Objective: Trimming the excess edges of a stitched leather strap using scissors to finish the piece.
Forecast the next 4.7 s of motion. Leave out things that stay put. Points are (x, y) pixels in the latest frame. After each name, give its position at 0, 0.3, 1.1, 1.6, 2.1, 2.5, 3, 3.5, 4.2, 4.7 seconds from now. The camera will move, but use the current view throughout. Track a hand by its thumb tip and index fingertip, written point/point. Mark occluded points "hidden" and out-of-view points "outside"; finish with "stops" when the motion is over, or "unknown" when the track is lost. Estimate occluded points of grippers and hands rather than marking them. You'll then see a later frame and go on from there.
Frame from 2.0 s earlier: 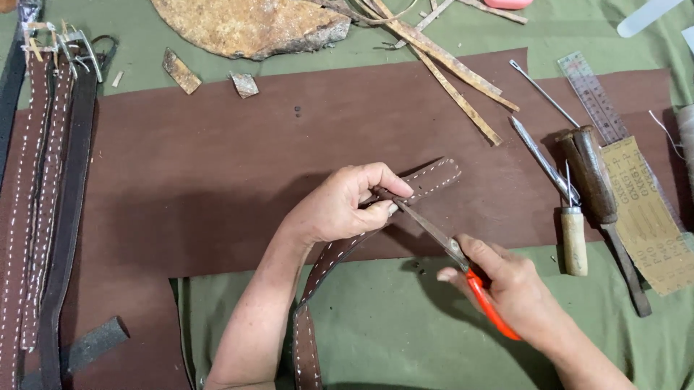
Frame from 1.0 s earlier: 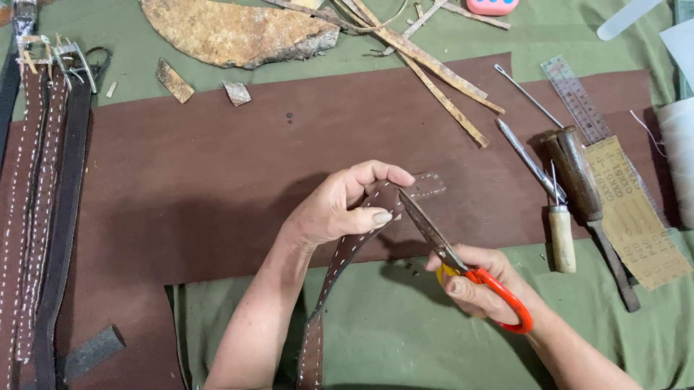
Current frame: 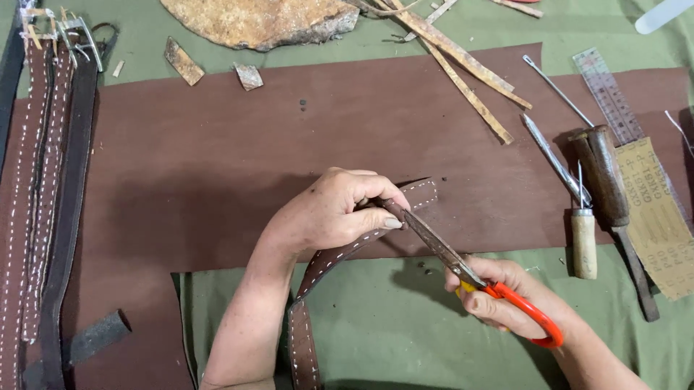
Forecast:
scissors with orange and yellow handles: (461, 268) (456, 269) (529, 207) (519, 205) (518, 201) (526, 160) (527, 169) (528, 164) (478, 250) (470, 250)
brown leather strap with white stitching: (331, 258) (326, 255) (367, 253) (381, 255) (395, 268) (400, 269) (395, 264) (402, 264) (381, 245) (383, 247)
left hand: (390, 219)/(406, 215) (392, 219)/(402, 213) (420, 226)/(433, 182) (433, 229)/(443, 177) (446, 232)/(456, 156) (450, 230)/(448, 167) (451, 216)/(442, 218) (446, 219)/(449, 212) (411, 184)/(403, 184) (425, 209)/(413, 133)
right hand: (463, 298)/(452, 295) (455, 303)/(454, 298) (512, 228)/(495, 216) (494, 225)/(489, 206) (491, 221)/(485, 199) (469, 194)/(490, 163) (467, 203)/(497, 168) (470, 200)/(494, 163) (544, 284)/(450, 262) (530, 279)/(445, 263)

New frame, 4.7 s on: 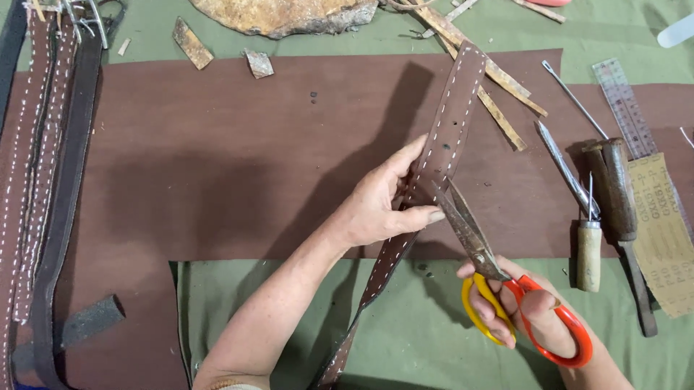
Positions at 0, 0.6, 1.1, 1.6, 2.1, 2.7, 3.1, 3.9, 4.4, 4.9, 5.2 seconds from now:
scissors with orange and yellow handles: (485, 261) (473, 272) (467, 271) (509, 260) (496, 259) (494, 257) (493, 257) (478, 270) (480, 264) (466, 272) (456, 271)
brown leather strap with white stitching: (393, 251) (398, 248) (400, 252) (400, 245) (389, 248) (384, 255) (373, 260) (351, 258) (364, 251) (353, 253) (349, 257)
left hand: (439, 215)/(431, 135) (351, 211)/(448, 142) (370, 219)/(462, 156) (438, 200)/(438, 156) (429, 186)/(420, 139) (432, 189)/(423, 143) (426, 192)/(421, 138) (410, 209)/(426, 190) (417, 205)/(429, 180) (404, 213)/(415, 200) (403, 211)/(413, 203)
right hand: (550, 297)/(456, 273) (543, 308)/(447, 288) (518, 295)/(440, 288) (586, 295)/(479, 278) (559, 285)/(466, 277) (556, 281)/(464, 274) (541, 277)/(464, 275) (486, 291)/(464, 294) (498, 292)/(459, 286) (484, 307)/(451, 287) (467, 296)/(443, 299)

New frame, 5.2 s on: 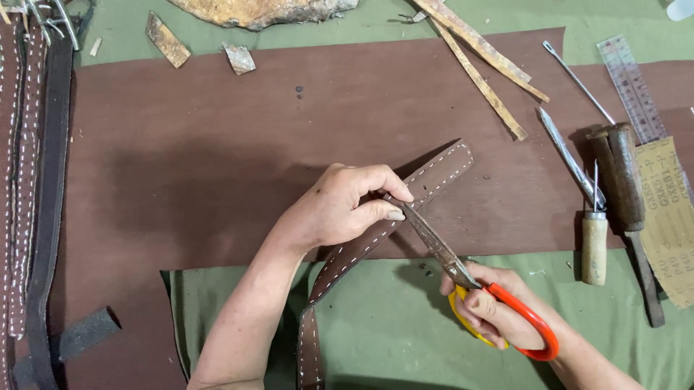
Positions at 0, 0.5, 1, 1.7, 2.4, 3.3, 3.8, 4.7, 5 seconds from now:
scissors with orange and yellow handles: (455, 270) (449, 272) (449, 279) (451, 301) (443, 294) (472, 314) (473, 325) (515, 336) (493, 330)
brown leather strap with white stitching: (345, 258) (349, 254) (349, 244) (349, 244) (349, 244) (307, 298) (320, 297) (347, 330) (363, 330)
left hand: (398, 210)/(407, 201) (399, 205)/(411, 197) (419, 288)/(406, 251) (462, 228)/(462, 268) (446, 219)/(461, 248) (413, 258)/(427, 200) (418, 244)/(429, 233) (423, 240)/(440, 238) (420, 233)/(420, 227)
right hand: (468, 297)/(443, 297) (434, 298)/(443, 304) (436, 304)/(438, 307) (442, 321)/(459, 363) (426, 311)/(452, 343) (458, 340)/(463, 345) (469, 358)/(462, 357) (558, 375)/(488, 359) (500, 365)/(466, 351)

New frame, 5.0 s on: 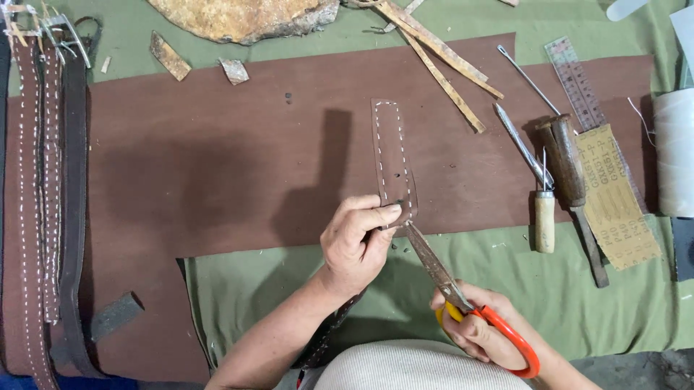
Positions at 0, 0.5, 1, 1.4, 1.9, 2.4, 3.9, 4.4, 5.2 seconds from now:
scissors with orange and yellow handles: (453, 292) (447, 296) (442, 296) (444, 301) (447, 303) (440, 298) (430, 284) (430, 290) (434, 294)
brown leather strap with white stitching: (352, 301) (351, 298) (365, 290) (357, 302) (337, 305) (343, 299) (350, 302) (334, 296) (329, 304)
left hand: (393, 217)/(390, 212) (390, 219)/(390, 218) (402, 232)/(402, 207) (402, 238)/(403, 225) (401, 238)/(407, 231) (398, 222)/(392, 220) (378, 224)/(388, 216) (386, 221)/(386, 217) (377, 226)/(384, 226)
right hand: (456, 318)/(433, 310) (454, 326)/(432, 322) (436, 322)/(429, 320) (441, 327)/(429, 319) (446, 328)/(432, 325) (435, 325)/(431, 330) (444, 322)/(409, 292) (433, 313)/(415, 313) (421, 310)/(421, 302)

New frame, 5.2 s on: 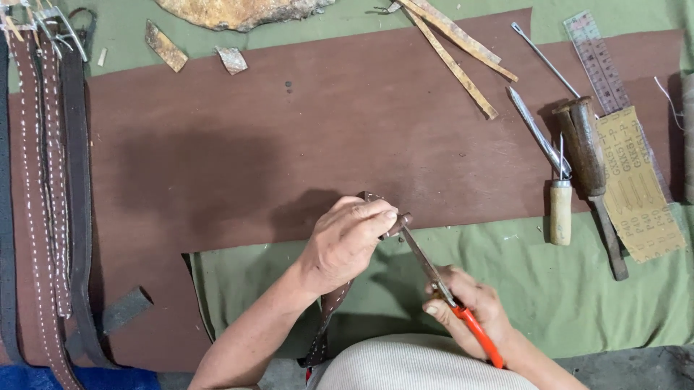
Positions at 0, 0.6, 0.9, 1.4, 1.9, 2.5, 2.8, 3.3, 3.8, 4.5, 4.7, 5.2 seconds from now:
scissors with orange and yellow handles: (444, 289) (446, 289) (441, 291) (438, 287) (440, 288) (443, 287) (446, 291) (449, 297) (454, 294) (447, 301) (454, 310) (478, 301)
brown leather strap with white stitching: (335, 298) (331, 290) (328, 292) (355, 299) (361, 286) (359, 299) (363, 307) (347, 307) (339, 308) (336, 314) (345, 330) (339, 310)
left hand: (384, 220)/(391, 220) (383, 218)/(393, 215) (376, 219)/(389, 216) (380, 224)/(387, 217) (390, 233)/(384, 219) (399, 232)/(400, 208) (396, 233)/(405, 215) (391, 228)/(396, 222) (395, 238)/(402, 233) (392, 244)/(401, 235) (425, 275)/(439, 275) (378, 238)/(386, 232)
right hand: (430, 306)/(429, 298) (435, 311)/(430, 308) (432, 314)/(433, 322) (422, 302)/(421, 284) (439, 308)/(424, 311) (443, 313)/(427, 312) (453, 321)/(431, 308) (452, 325)/(429, 304) (443, 324)/(445, 293) (444, 329)/(436, 322) (442, 327)/(438, 329) (465, 353)/(468, 295)

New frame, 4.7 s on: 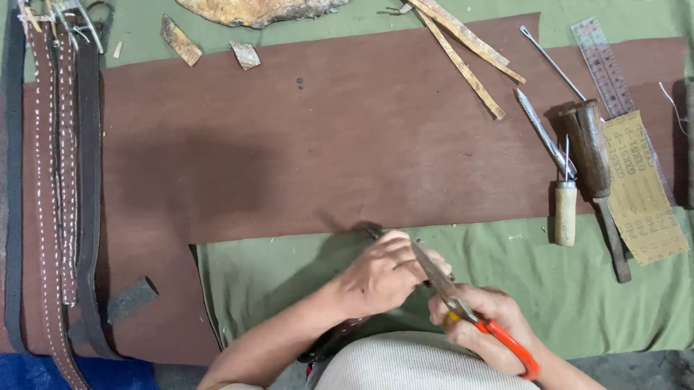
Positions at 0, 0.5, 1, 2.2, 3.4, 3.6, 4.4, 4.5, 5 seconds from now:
scissors with orange and yellow handles: (458, 304) (481, 297) (473, 286) (439, 256) (436, 262) (435, 262) (427, 259) (425, 258) (419, 251)
brown leather strap with white stitching: (349, 323) (345, 301) (355, 311) (347, 311) (343, 313) (342, 313) (340, 301) (338, 301) (338, 293)
left hand: (429, 270)/(443, 269) (384, 231)/(393, 225) (391, 234)/(395, 233) (387, 225)/(390, 223) (380, 224)/(380, 223) (380, 223)/(380, 223) (378, 219)/(372, 213) (375, 219)/(371, 212) (373, 215)/(368, 211)
right hand: (446, 321)/(441, 323) (468, 347)/(472, 291) (444, 327)/(465, 272) (414, 319)/(440, 240) (414, 321)/(438, 249) (414, 321)/(439, 252) (408, 337)/(438, 247) (407, 334)/(437, 246) (401, 315)/(428, 246)

